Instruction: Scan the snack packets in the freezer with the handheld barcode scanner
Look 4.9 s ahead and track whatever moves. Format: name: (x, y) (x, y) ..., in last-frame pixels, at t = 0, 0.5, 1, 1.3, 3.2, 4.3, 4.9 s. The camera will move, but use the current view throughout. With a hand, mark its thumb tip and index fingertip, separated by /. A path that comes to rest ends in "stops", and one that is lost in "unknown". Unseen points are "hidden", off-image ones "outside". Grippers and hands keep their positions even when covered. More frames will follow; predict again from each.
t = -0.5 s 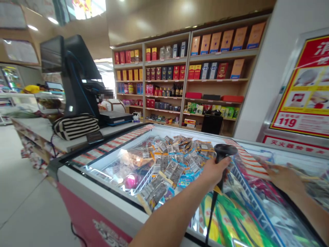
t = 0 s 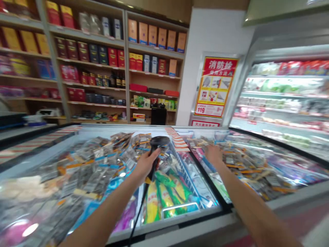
black handheld barcode scanner: (157, 148) (163, 149) (167, 150) (174, 150) (160, 144) (172, 147) (175, 148)
clear snack packet with blue trim: hidden (217, 147) (202, 145) (200, 145) (177, 147) hidden hidden
clear snack packet with orange trim: hidden hidden hidden hidden hidden (222, 148) (199, 143)
left hand: (163, 149)/(160, 158) (166, 152)/(164, 162) (171, 154)/(169, 164) (178, 152)/(174, 161) (166, 146)/(161, 155) (176, 150)/(174, 160) (178, 152)/(176, 162)
right hand: (207, 152)/(210, 149) (207, 154)/(214, 152) (204, 144)/(204, 143) (203, 144)/(204, 144) (181, 145)/(180, 139) (219, 151)/(220, 148) (198, 145)/(201, 146)

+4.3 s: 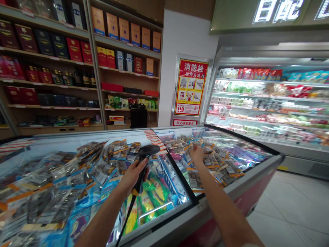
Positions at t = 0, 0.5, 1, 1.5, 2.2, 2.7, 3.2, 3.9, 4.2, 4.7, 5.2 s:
black handheld barcode scanner: (145, 156) (148, 156) (141, 154) (120, 151) (132, 152) (133, 152) (137, 153) (146, 156) (146, 156) (133, 154) (113, 159)
clear snack packet with orange trim: (191, 149) (170, 148) (168, 150) (159, 151) (146, 154) (146, 154) hidden hidden hidden hidden hidden
clear snack packet with orange trim: hidden hidden hidden hidden (181, 147) (167, 159) (168, 158) (171, 149) (171, 149) (166, 149) (141, 152)
left hand: (149, 159)/(148, 168) (150, 160)/(150, 170) (146, 157)/(144, 165) (129, 154)/(125, 163) (137, 155)/(135, 164) (138, 155)/(136, 164) (143, 157)/(140, 165) (149, 160)/(148, 171) (148, 160)/(148, 170) (139, 157)/(135, 166) (123, 161)/(119, 172)
right hand: (192, 150)/(193, 146) (174, 147)/(176, 147) (171, 147)/(171, 146) unknown

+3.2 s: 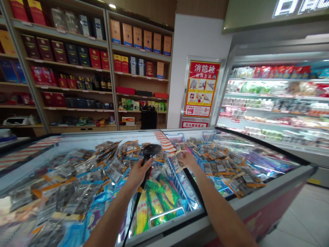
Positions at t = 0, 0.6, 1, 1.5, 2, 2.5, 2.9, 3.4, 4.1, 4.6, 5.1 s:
black handheld barcode scanner: (149, 154) (157, 157) (157, 157) (145, 155) (127, 158) (148, 151) (150, 153) (152, 154) (141, 153) (124, 158) (151, 159)
clear snack packet with orange trim: (177, 161) (180, 151) (181, 151) (176, 151) (152, 153) hidden hidden hidden hidden hidden hidden
clear snack packet with orange trim: hidden hidden hidden hidden hidden (184, 148) (186, 146) (179, 148) (174, 148) hidden hidden
left hand: (155, 158)/(151, 166) (160, 161)/(159, 172) (159, 161)/(159, 172) (150, 158)/(147, 166) (135, 161)/(132, 171) (154, 155)/(151, 162) (154, 157)/(153, 165) (156, 157)/(155, 168) (146, 156)/(144, 165) (131, 161)/(129, 172) (157, 163)/(154, 173)
right hand: (177, 159)/(180, 159) (183, 153)/(183, 149) (183, 153)/(184, 149) (179, 152)/(181, 147) (156, 150)/(158, 146) (182, 147)/(182, 148) (185, 146)/(186, 148) (180, 155)/(181, 155) (175, 154)/(175, 153) unknown

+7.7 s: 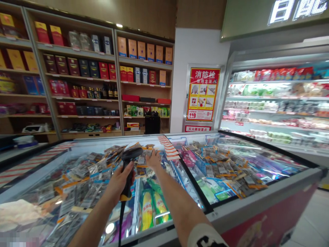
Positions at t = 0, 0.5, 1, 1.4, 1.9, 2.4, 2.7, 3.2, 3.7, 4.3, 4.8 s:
black handheld barcode scanner: (130, 158) (151, 154) (166, 155) (156, 153) (153, 153) (153, 154) (154, 156) (155, 155) (155, 160) (160, 161) (140, 161)
clear snack packet with orange trim: hidden hidden hidden hidden hidden (189, 156) (186, 154) (187, 146) (181, 153) (181, 154) (170, 156)
left hand: (135, 162)/(135, 172) (156, 157)/(155, 166) (171, 157)/(169, 164) (159, 156)/(159, 164) (157, 155)/(156, 164) (158, 157)/(156, 164) (158, 157)/(156, 166) (158, 158)/(156, 166) (159, 165)/(156, 175) (163, 164)/(161, 172) (145, 164)/(143, 174)
right hand: (147, 156)/(155, 150) (192, 153)/(196, 147) (213, 160)/(222, 158) (169, 175)/(170, 161) (182, 153)/(183, 150) (192, 156)/(193, 155) (187, 155)/(188, 150) (186, 150)/(187, 147) (180, 155)/(181, 151) (179, 158)/(182, 153) (170, 159)/(175, 149)

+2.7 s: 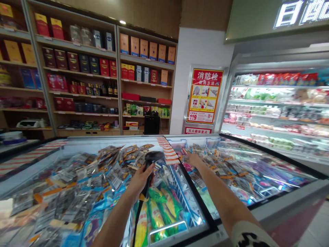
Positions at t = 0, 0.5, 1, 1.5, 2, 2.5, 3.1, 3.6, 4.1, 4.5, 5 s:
black handheld barcode scanner: (152, 161) (152, 159) (153, 166) (158, 168) (135, 166) (142, 165) (155, 165) (152, 166) (155, 166) (146, 164) (145, 162)
clear snack packet with orange trim: (186, 157) (187, 149) (181, 156) (181, 158) (168, 160) hidden hidden hidden hidden hidden hidden
clear snack packet with orange trim: hidden hidden hidden hidden hidden hidden (204, 157) (190, 156) (178, 155) (176, 157) (161, 162)
left hand: (156, 163)/(153, 172) (156, 163)/(153, 173) (157, 172)/(153, 183) (162, 171)/(158, 180) (140, 170)/(138, 181) (147, 170)/(145, 182) (160, 169)/(157, 180) (156, 170)/(153, 182) (159, 170)/(157, 180) (152, 166)/(150, 177) (150, 165)/(149, 175)
right hand: (187, 159)/(188, 154) (186, 153)/(187, 150) (180, 159)/(181, 154) (179, 162)/(182, 156) (168, 163)/(175, 152) (175, 163)/(176, 155) (201, 161)/(204, 159) unknown

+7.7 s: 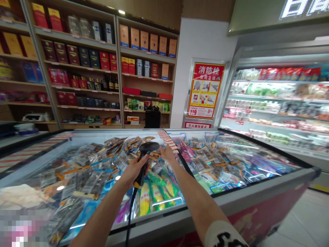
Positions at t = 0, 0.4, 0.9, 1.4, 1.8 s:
black handheld barcode scanner: (147, 151) (155, 153) (167, 154) (165, 154) (156, 153)
clear snack packet with barcode label: hidden hidden (197, 154) (185, 148) (175, 150)
left hand: (150, 155)/(149, 164) (158, 156)/(157, 165) (171, 157)/(168, 164) (169, 157)/(167, 165) (160, 156)/(159, 165)
right hand: (160, 148)/(165, 145) (178, 151)/(183, 147) (196, 157)/(200, 153) (183, 150)/(189, 148) (175, 152)/(180, 146)

